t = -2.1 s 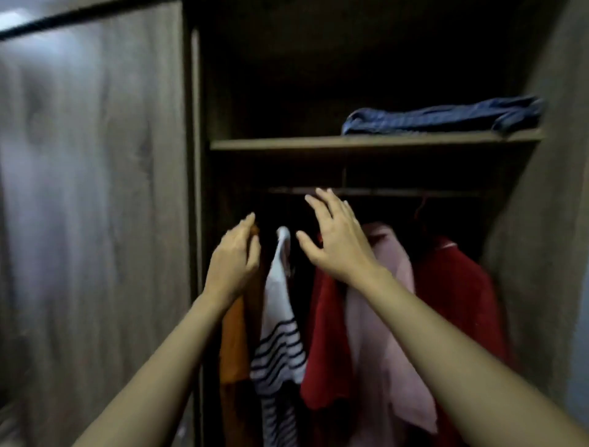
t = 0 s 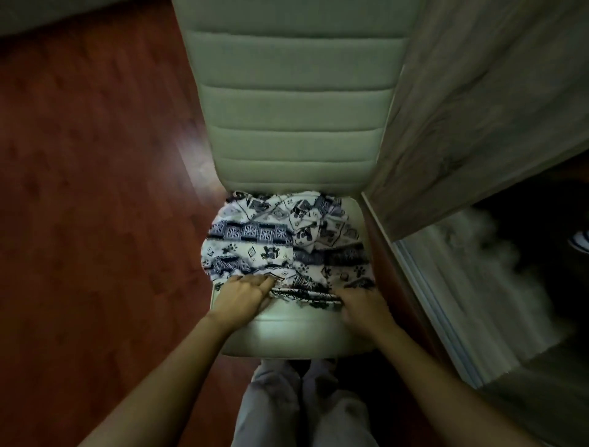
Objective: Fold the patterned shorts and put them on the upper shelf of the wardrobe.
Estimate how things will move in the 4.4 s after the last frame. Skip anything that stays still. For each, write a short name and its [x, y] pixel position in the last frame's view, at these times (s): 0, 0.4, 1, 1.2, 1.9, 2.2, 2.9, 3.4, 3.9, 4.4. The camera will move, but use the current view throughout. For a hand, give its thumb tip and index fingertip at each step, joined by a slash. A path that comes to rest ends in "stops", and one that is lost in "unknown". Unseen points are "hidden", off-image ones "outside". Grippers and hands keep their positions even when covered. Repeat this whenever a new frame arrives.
black and white patterned shorts: [287, 247] [333, 275] hidden [203, 98] hidden [441, 110] hidden [43, 68] [214, 242] [262, 264]
left hand: [272, 295]/[271, 284] [250, 216]/[268, 181] unknown
right hand: [345, 302]/[331, 286] [438, 263]/[432, 203] unknown

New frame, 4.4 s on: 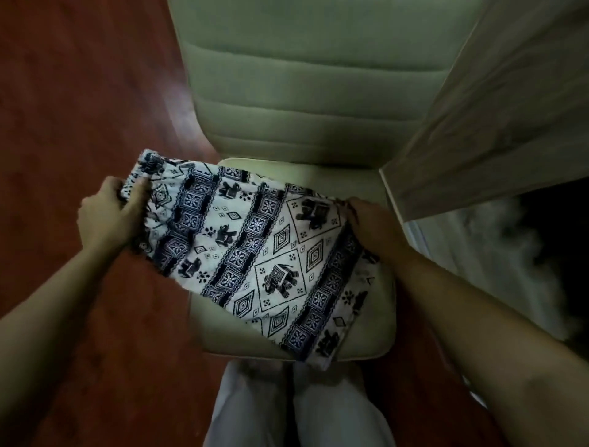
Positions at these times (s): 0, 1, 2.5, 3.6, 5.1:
black and white patterned shorts: [258, 251] [274, 258] [302, 257] [327, 258] [314, 254]
left hand: [148, 175]/[129, 190] [204, 203]/[173, 191] [256, 217]/[214, 205] [344, 326]/[344, 298] [258, 269]/[247, 277]
right hand: [348, 205]/[346, 206] [334, 255]/[334, 229] [333, 286]/[357, 248] [378, 248]/[390, 230] [384, 261]/[398, 265]

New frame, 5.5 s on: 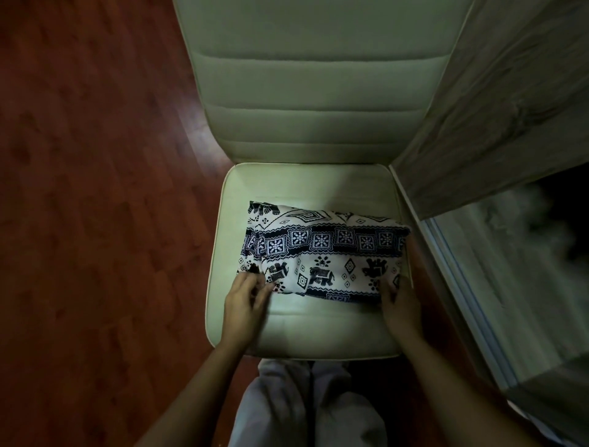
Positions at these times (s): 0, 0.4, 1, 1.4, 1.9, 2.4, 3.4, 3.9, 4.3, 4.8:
left hand: [271, 284]/[266, 287] [238, 270]/[231, 278] [289, 252]/[282, 225] [279, 255]/[273, 228] [279, 264]/[269, 225] [276, 246]/[261, 209] unknown
right hand: [383, 281]/[390, 276] [393, 274]/[398, 268] [374, 258]/[380, 240] [353, 265]/[375, 246] [345, 268]/[374, 243] [367, 248]/[381, 231] unknown

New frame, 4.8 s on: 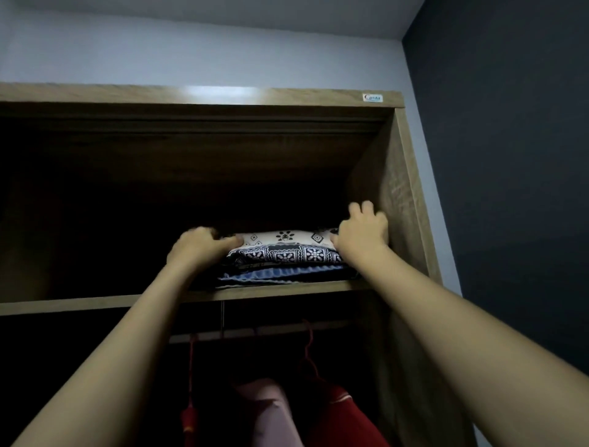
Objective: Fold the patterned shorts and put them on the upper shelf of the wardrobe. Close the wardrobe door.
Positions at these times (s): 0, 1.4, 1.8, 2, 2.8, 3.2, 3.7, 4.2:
left hand: [244, 232]/[224, 231] outside outside outside outside outside outside outside
right hand: [331, 230]/[341, 225] outside unknown

